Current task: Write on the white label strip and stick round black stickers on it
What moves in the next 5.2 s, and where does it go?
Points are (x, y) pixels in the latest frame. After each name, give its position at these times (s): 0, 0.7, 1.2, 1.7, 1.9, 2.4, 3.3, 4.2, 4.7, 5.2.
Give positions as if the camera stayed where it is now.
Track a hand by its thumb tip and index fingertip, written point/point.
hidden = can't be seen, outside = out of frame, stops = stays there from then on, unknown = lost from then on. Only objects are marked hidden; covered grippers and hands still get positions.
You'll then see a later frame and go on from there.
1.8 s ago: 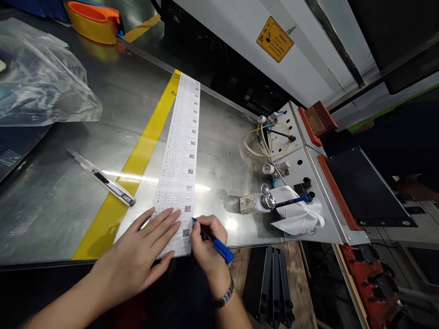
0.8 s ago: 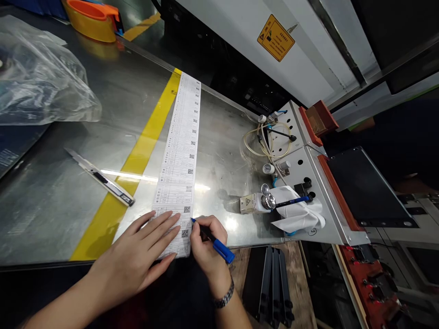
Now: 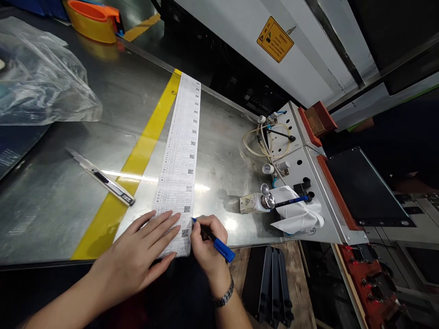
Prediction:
left hand: (170, 247)/(183, 227) (166, 243)/(183, 224) (166, 243)/(182, 225) (165, 244)/(182, 225) (166, 244)/(182, 225) (165, 247)/(183, 224) (171, 248)/(184, 226) (171, 246)/(185, 226) (165, 247)/(182, 226) (160, 246)/(181, 238)

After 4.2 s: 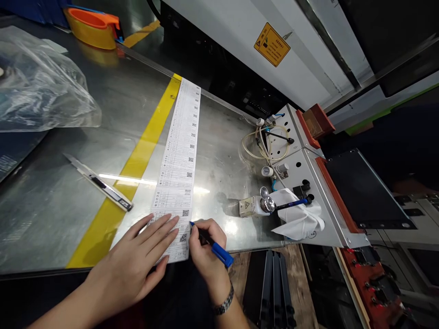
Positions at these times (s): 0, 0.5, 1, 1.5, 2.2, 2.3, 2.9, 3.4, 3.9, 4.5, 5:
left hand: (169, 253)/(183, 231) (162, 253)/(180, 231) (158, 253)/(179, 243) (165, 252)/(181, 231) (166, 252)/(183, 230) (165, 253)/(182, 230) (159, 252)/(177, 246) (166, 254)/(183, 233) (165, 253)/(182, 232) (157, 253)/(179, 244) (165, 253)/(182, 230)

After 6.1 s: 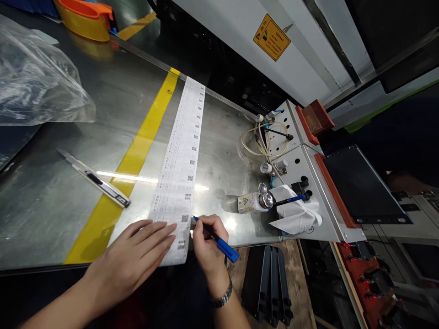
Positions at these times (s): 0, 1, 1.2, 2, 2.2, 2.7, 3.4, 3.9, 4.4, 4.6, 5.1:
left hand: (158, 248)/(176, 238) (171, 246)/(183, 222) (170, 245)/(183, 222) (172, 248)/(183, 225) (168, 245)/(183, 223) (165, 247)/(182, 225) (166, 246)/(183, 224) (156, 246)/(178, 239) (166, 245)/(183, 223) stops

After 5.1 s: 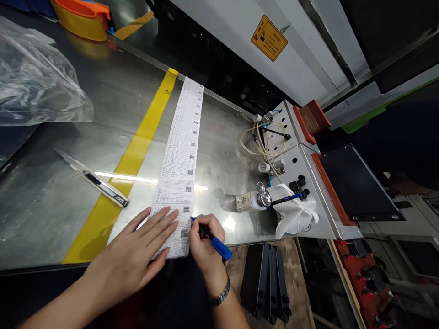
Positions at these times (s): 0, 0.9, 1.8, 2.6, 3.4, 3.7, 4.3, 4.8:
left hand: (164, 246)/(181, 222) (169, 252)/(182, 224) (165, 250)/(181, 225) (159, 248)/(178, 234) (165, 245)/(182, 224) (165, 245)/(181, 223) (164, 245)/(181, 223) (157, 247)/(178, 232)

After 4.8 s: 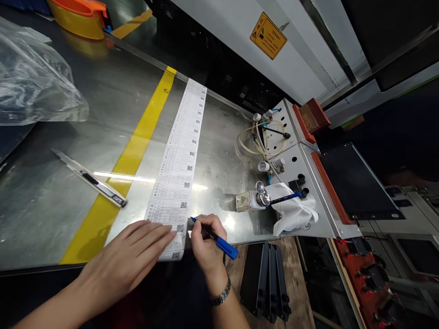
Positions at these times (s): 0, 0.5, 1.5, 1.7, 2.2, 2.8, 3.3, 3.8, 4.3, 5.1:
left hand: (155, 247)/(176, 232) (163, 248)/(181, 223) (164, 247)/(180, 223) (154, 247)/(177, 236) (160, 247)/(180, 224) (161, 246)/(180, 224) (160, 247)/(179, 225) (162, 245)/(179, 223) (163, 245)/(182, 221) (163, 246)/(184, 221)

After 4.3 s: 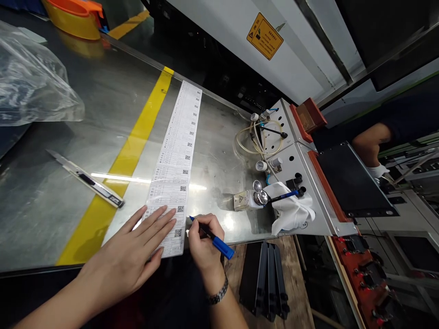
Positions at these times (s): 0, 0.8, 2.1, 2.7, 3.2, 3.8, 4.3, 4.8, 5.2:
left hand: (162, 245)/(181, 221) (162, 246)/(182, 220) (161, 244)/(179, 222) (168, 247)/(181, 220) (169, 248)/(182, 220) (170, 248)/(183, 219) (152, 243)/(173, 235) (161, 246)/(182, 222) (160, 245)/(181, 222)

